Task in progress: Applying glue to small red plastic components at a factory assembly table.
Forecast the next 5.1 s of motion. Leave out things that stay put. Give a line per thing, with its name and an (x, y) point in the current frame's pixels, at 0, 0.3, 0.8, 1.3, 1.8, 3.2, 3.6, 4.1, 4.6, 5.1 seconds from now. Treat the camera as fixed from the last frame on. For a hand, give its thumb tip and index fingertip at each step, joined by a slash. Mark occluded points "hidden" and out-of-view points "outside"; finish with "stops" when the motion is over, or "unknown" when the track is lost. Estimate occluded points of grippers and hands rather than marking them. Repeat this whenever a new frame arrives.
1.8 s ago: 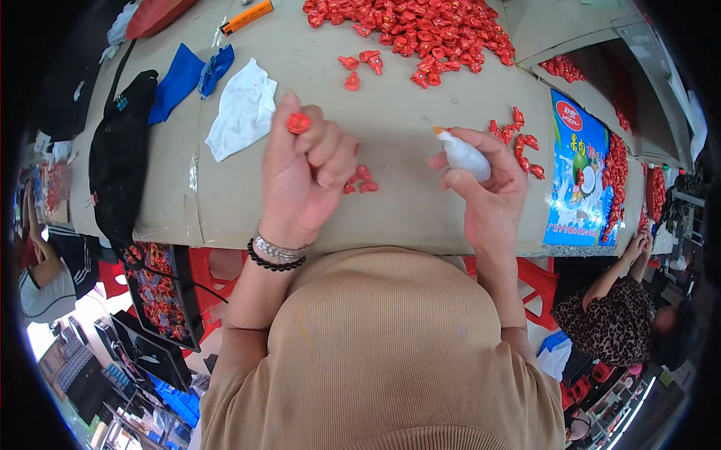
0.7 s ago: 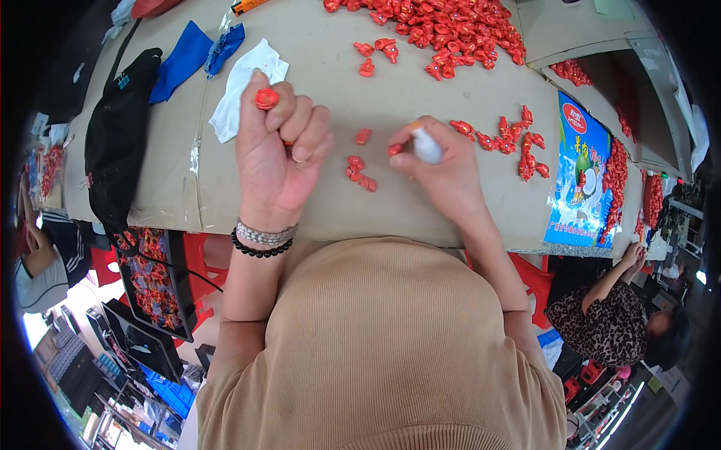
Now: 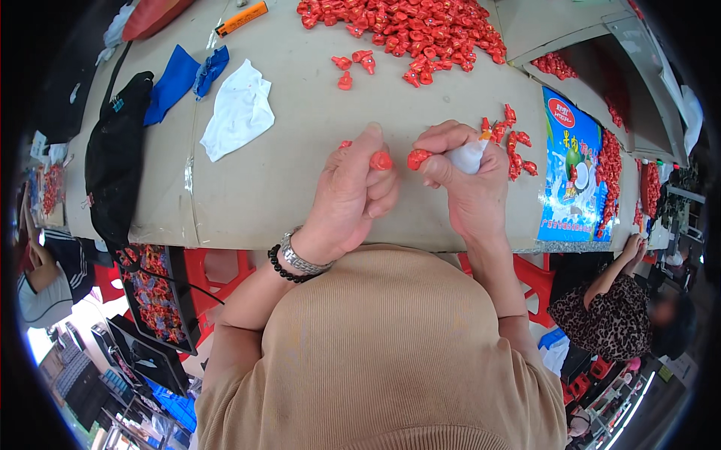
white glue bottle with orange nozzle: (467, 155) (457, 169) (451, 173) (453, 179) (461, 176) (490, 178) (502, 137) (502, 161) (503, 172) (505, 175)
small red plastic figure body: (381, 161) (386, 167) (389, 170) (396, 163) (402, 155) (430, 154) (468, 129) hidden hidden hidden
small red plastic figure head: (418, 159) (403, 168) (398, 168) (402, 172) (414, 158) (444, 157) hidden hidden hidden hidden
left hand: (368, 120)/(362, 177) (378, 130)/(367, 180) (387, 136)/(381, 178) (388, 139)/(383, 184) (392, 133)/(395, 163) (425, 157)/(424, 152) (425, 162)/(425, 155) (476, 191)/(460, 162) (470, 200)/(444, 187) (464, 186)/(473, 170)
right hand: (422, 162)/(424, 149) (405, 172)/(417, 156) (397, 177)/(410, 161) (392, 183)/(410, 166) (409, 171)/(427, 149) (443, 166)/(455, 156) (484, 133)/(487, 128) (536, 152)/(495, 124) (541, 165)/(484, 143) (547, 162)/(500, 143)

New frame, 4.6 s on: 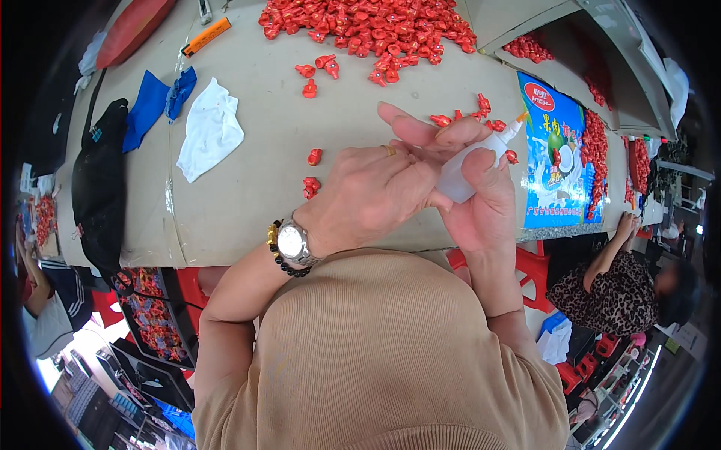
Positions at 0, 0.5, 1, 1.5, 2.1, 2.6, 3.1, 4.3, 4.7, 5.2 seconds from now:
white glue bottle with orange nozzle: (469, 168) (473, 170) (483, 174) (518, 180) (507, 180) (505, 166) (497, 174) (503, 159) (497, 156) (487, 152)
small red plastic figure body: hidden hidden hidden hidden hidden hidden hidden (377, 159) (372, 140) (373, 128)
left hand: (443, 197)/(413, 187) (436, 184)/(442, 166) (446, 171)/(457, 165) (489, 196)/(494, 174) (477, 185)/(474, 179) (471, 160)/(481, 172) (466, 166)/(482, 169) (397, 161)/(400, 142) (382, 147)/(397, 133) (367, 121)/(390, 107)
right hand: (509, 156)/(447, 139) (516, 152)/(464, 137) (542, 147)/(494, 151) (575, 154)/(538, 156) (571, 157)/(526, 154) (568, 152)/(521, 145) (561, 163)/(513, 155) (473, 140)/(478, 134) (467, 142)/(468, 142) (452, 145)/(459, 139)

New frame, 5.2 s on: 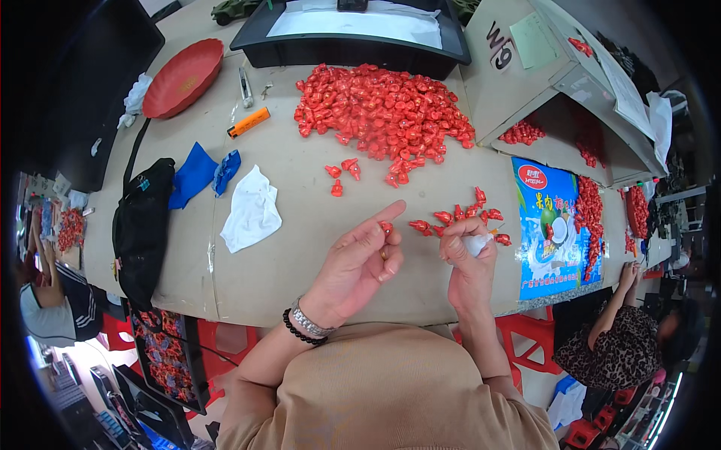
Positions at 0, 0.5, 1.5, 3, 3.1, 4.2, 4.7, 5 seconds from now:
white glue bottle with orange nozzle: (475, 243) (460, 241) (443, 249) stops
small red plastic figure body: (385, 227) (382, 228) (380, 237) (381, 239) (381, 239) (376, 237) stops
left hand: (380, 224)/(399, 208) (373, 228)/(385, 222) (362, 229)/(380, 235) (366, 235)/(380, 238) (365, 234)/(379, 238) (362, 235)/(373, 232) (364, 238)/(369, 225) (367, 241)/(365, 224)
right hand: (446, 240)/(453, 233) (441, 248)/(457, 224) (432, 261)/(454, 246) stops

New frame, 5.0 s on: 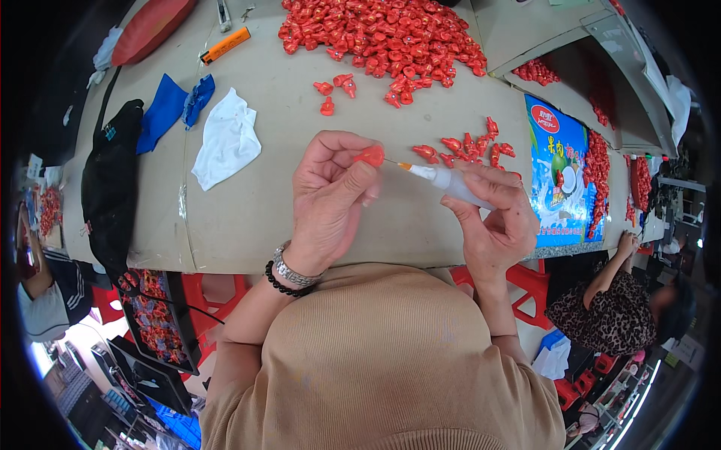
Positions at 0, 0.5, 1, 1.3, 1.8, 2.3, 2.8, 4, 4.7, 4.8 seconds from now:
white glue bottle with orange nozzle: (457, 184) (452, 187) (453, 183) (451, 186) (456, 184) (454, 183) (450, 183) (451, 184) (429, 166) (412, 174)
small red plastic figure body: (372, 156) (369, 158) (369, 158) (367, 159) (368, 154) (375, 164) (371, 164) (369, 159) (283, 123) (237, 118)
left hand: (367, 162)/(364, 143) (365, 164)/(361, 144) (365, 165)/(360, 146) (364, 169)/(351, 149) (358, 157)/(363, 146) (347, 151)/(372, 167) (343, 148)/(371, 167) (348, 156)/(369, 156) (259, 127)/(290, 126) (214, 128)/(247, 116)
right hand: (444, 197)/(470, 180) (440, 200)/(463, 183) (442, 194)/(466, 182) (440, 197)/(464, 185) (442, 197)/(469, 183) (442, 196)/(468, 181) (439, 196)/(464, 182) (439, 197)/(464, 183) (412, 188)/(426, 154) (384, 193)/(393, 162)

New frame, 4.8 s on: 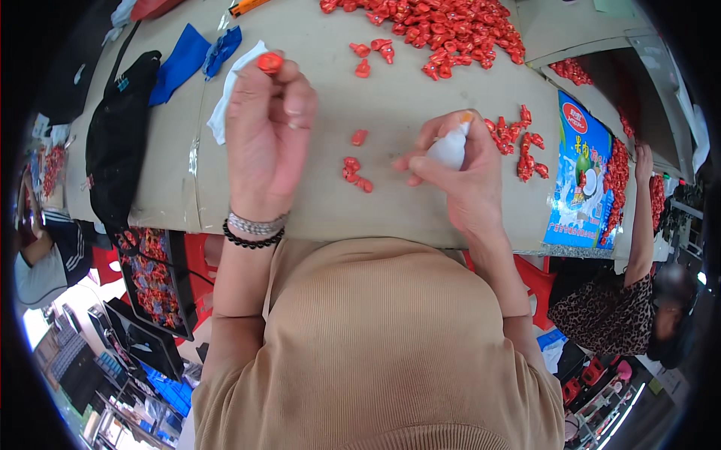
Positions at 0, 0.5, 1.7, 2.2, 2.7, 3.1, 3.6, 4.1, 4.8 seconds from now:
white glue bottle with orange nozzle: (448, 147) (380, 143) (483, 161) (479, 166) (503, 153) (506, 174) (504, 176) (494, 183) (459, 178)
small red plastic figure body: (269, 63) (206, 84) (400, 134) (401, 129) (413, 144) (419, 154) (422, 159) (425, 157) (424, 126)
small red plastic figure head: (358, 137) hidden (433, 135) (421, 145) (442, 150) (441, 154) (438, 157) (443, 153) (434, 137)
left hand: (242, 71)/(280, 63) (175, 98)/(211, 80) (374, 121)/(394, 135) (377, 121)/(398, 133) (394, 137)/(406, 140) (409, 148)/(412, 152) (415, 152)/(415, 159) (418, 151)/(416, 156) (408, 131)/(414, 142)
right hand: (417, 163)/(430, 132) (379, 142)/(366, 134) (441, 145)/(448, 135) (434, 154)/(433, 142) (449, 145)/(465, 134) (444, 156)/(464, 151) (447, 156)/(463, 162) (445, 155)/(458, 158) (420, 156)/(438, 128)

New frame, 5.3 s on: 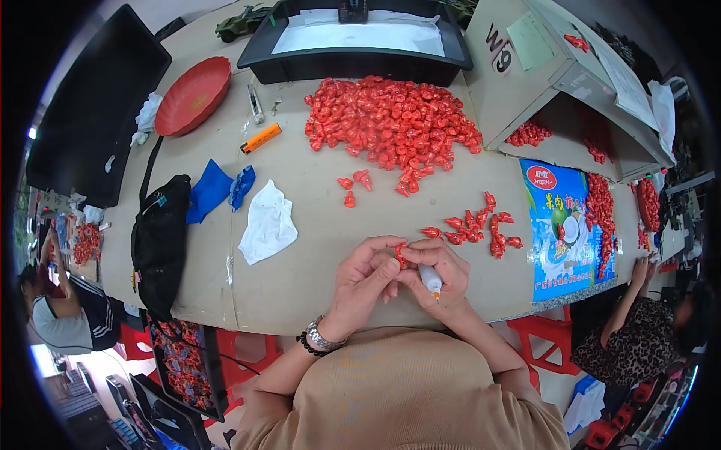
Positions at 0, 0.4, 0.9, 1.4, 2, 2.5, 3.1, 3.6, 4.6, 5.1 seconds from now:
white glue bottle with orange nozzle: (430, 278) (426, 281) (433, 278) (439, 283) (445, 280) (442, 287) (485, 269) (493, 265) (481, 272) (476, 270)
small red plastic figure body: (400, 249) (396, 253) (396, 264) (399, 268) (403, 268) (404, 270) (463, 248) (469, 243) hidden hidden
small red plastic figure head: (403, 262) (403, 268) (404, 275) (407, 279) (410, 279) (410, 279) (465, 257) (472, 251) hidden hidden
small red plastic figure head: hidden hidden hidden hidden hidden hidden (364, 290) (367, 284) (373, 253) (373, 253)
left hand: (394, 262)/(397, 240) (395, 263)/(400, 244) (395, 268)/(396, 260) (398, 276)/(397, 261) (410, 286)/(402, 257) (417, 288)/(402, 261) (327, 243)/(323, 243) (365, 293)/(362, 277) (383, 200)/(357, 181) (343, 210)/(328, 204)
right hand: (397, 273)/(408, 252) (394, 278)/(403, 256) (398, 286)/(408, 266) (400, 295)/(408, 271) (404, 293)/(411, 265) (402, 296)/(412, 266) (466, 270)/(469, 244) (471, 262)/(472, 237) (459, 268)/(459, 249) (454, 268)/(455, 249)

